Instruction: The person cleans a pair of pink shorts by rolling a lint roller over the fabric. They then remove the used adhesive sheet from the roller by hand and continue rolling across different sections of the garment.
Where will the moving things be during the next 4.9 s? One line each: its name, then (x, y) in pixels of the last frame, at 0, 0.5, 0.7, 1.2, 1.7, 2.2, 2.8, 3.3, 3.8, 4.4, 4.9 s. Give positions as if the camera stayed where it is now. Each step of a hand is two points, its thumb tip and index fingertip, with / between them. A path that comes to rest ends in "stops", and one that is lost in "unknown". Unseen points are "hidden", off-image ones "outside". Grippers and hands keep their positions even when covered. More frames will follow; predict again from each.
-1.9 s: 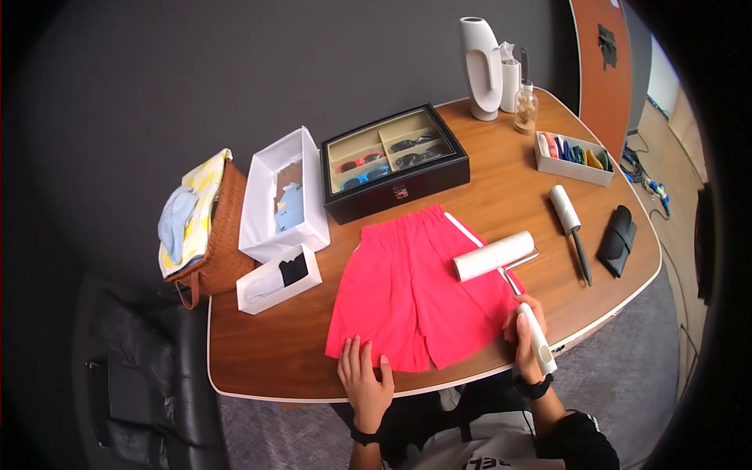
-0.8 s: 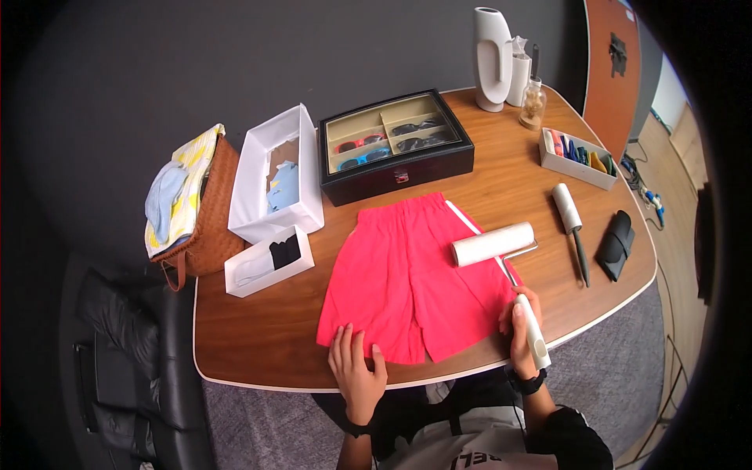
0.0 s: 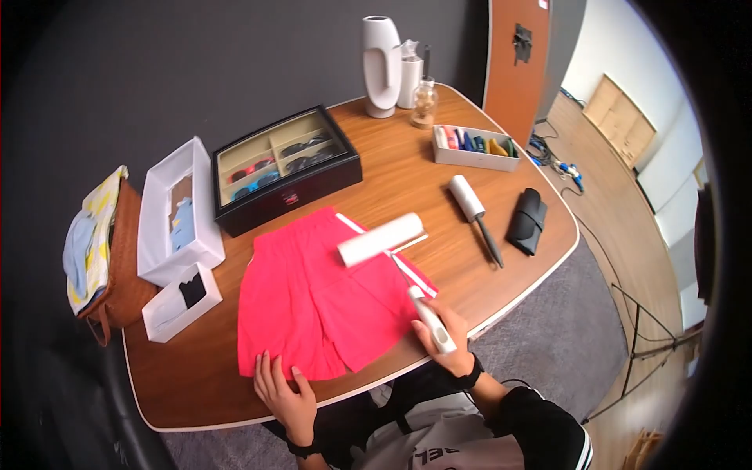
large white lint roller: (381, 240) (382, 239) (382, 242) (348, 268) (323, 245) (333, 255) (334, 256) (335, 257) (335, 256) (339, 259) (341, 260)
right hand: (415, 322)/(426, 300) (431, 329)/(435, 311) (438, 331)/(441, 314) (432, 339)/(430, 324) (402, 326)/(405, 306) (412, 338)/(419, 321) (412, 338)/(419, 319) (410, 339)/(416, 321) (415, 334)/(420, 316) (418, 340)/(423, 320) (427, 339)/(433, 321)

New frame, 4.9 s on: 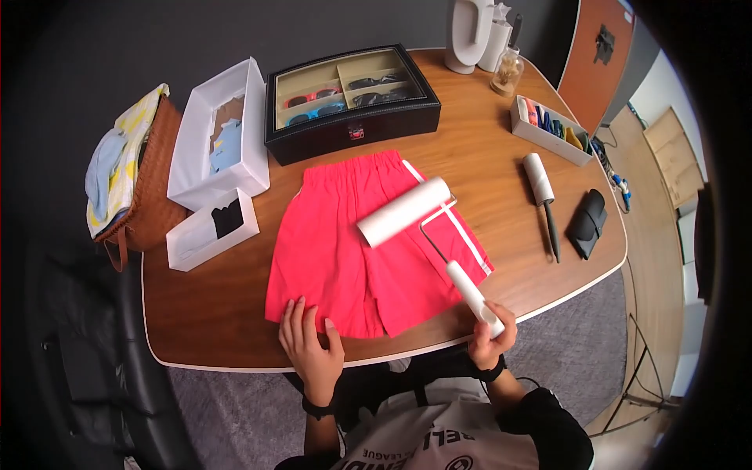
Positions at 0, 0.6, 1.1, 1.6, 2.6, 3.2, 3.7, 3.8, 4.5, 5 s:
large white lint roller: (404, 211) (384, 182) (399, 203) (398, 203) hidden (388, 193) stops
right hand: (476, 319)/(486, 300) (450, 300)/(461, 276) (462, 308)/(475, 291) (462, 310)/(474, 291) unknown

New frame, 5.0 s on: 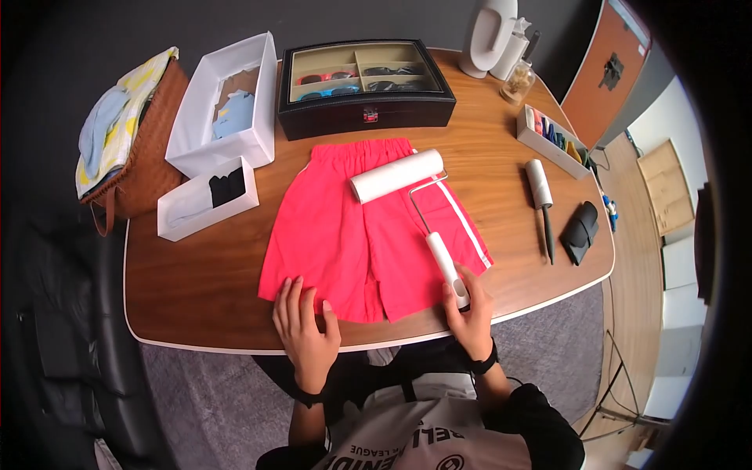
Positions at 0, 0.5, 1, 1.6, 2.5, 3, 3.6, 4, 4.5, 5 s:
large white lint roller: (397, 175) (403, 183) (397, 166) (406, 170) (425, 204) (422, 200) (415, 203) (411, 203) (416, 210) (421, 209)
right hand: (449, 287)/(458, 267) (460, 295)/(471, 276) (452, 293)/(464, 269) (453, 290)/(464, 265) (465, 305)/(479, 287) (450, 295)/(463, 271) (451, 293)/(459, 273) (454, 294)/(467, 273) (460, 302)/(471, 277) (460, 303)/(470, 281)

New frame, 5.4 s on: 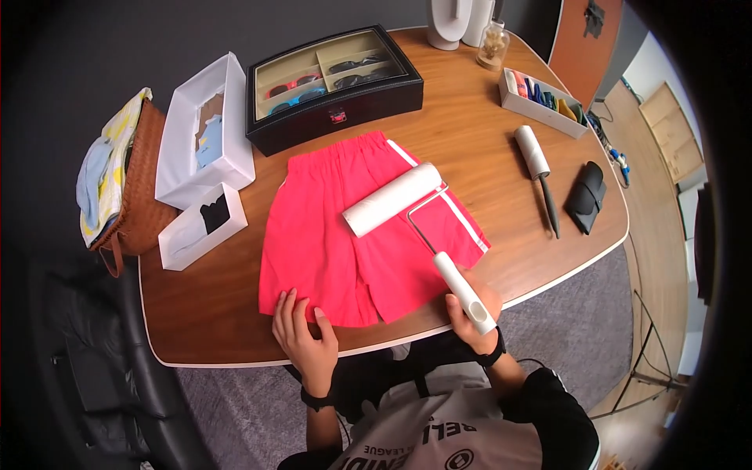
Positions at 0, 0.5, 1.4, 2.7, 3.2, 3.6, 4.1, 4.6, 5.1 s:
large white lint roller: (392, 199) (398, 203) (400, 211) (398, 201) (402, 207) (396, 200) (396, 194) (393, 191) (378, 177)
right hand: (445, 294)/(454, 269) (446, 294)/(456, 271) (450, 299)/(459, 278) (452, 300)/(461, 278) (458, 304)/(469, 284) (458, 304)/(470, 285) (454, 301)/(466, 279) (464, 306)/(478, 289) (451, 295)/(465, 273)

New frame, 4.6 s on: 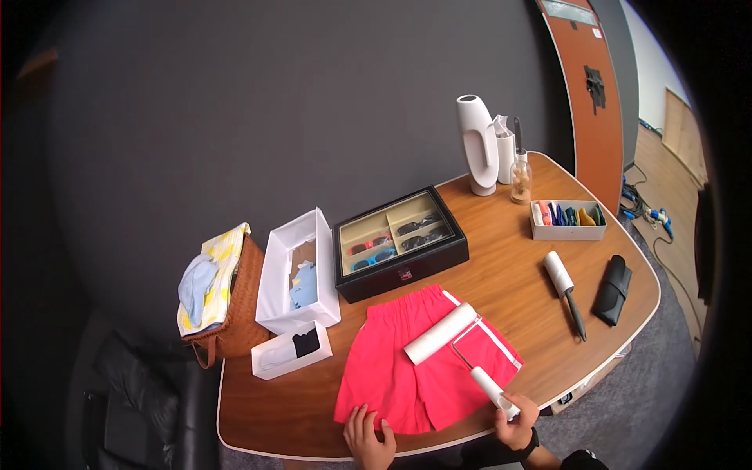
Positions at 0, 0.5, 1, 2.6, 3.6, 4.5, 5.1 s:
right hand: (495, 410)/(506, 395) (486, 403)/(496, 386) (496, 407)/(504, 394) (477, 409)/(490, 388) stops

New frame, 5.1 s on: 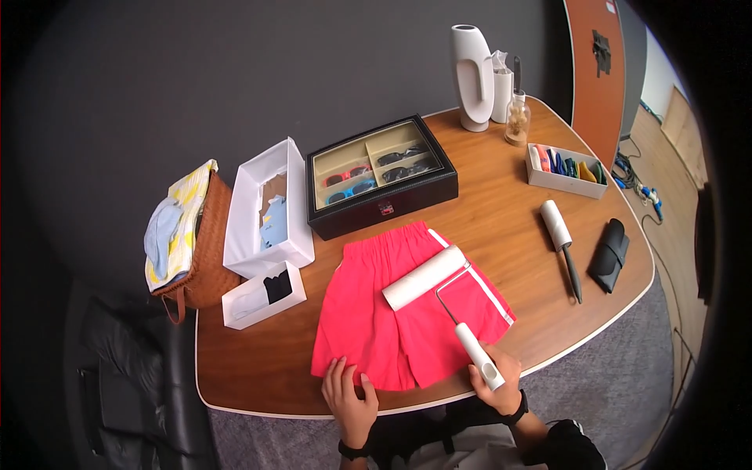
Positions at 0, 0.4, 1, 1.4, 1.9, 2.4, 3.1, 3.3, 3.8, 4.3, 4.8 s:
large white lint roller: (424, 277) (425, 278) (412, 257) (432, 286) (433, 285) (435, 294) (413, 267) (402, 253) (436, 298) (440, 303) (436, 297)
right hand: (469, 368)/(481, 347) (471, 371)/(484, 350) (471, 359)/(479, 337) (489, 376)/(497, 360) (485, 376)/(493, 360) (474, 370)/(482, 355) (469, 361)/(479, 342) (463, 357)/(470, 336) (489, 387)/(505, 371) (468, 382)/(479, 360) (467, 382)/(478, 369)

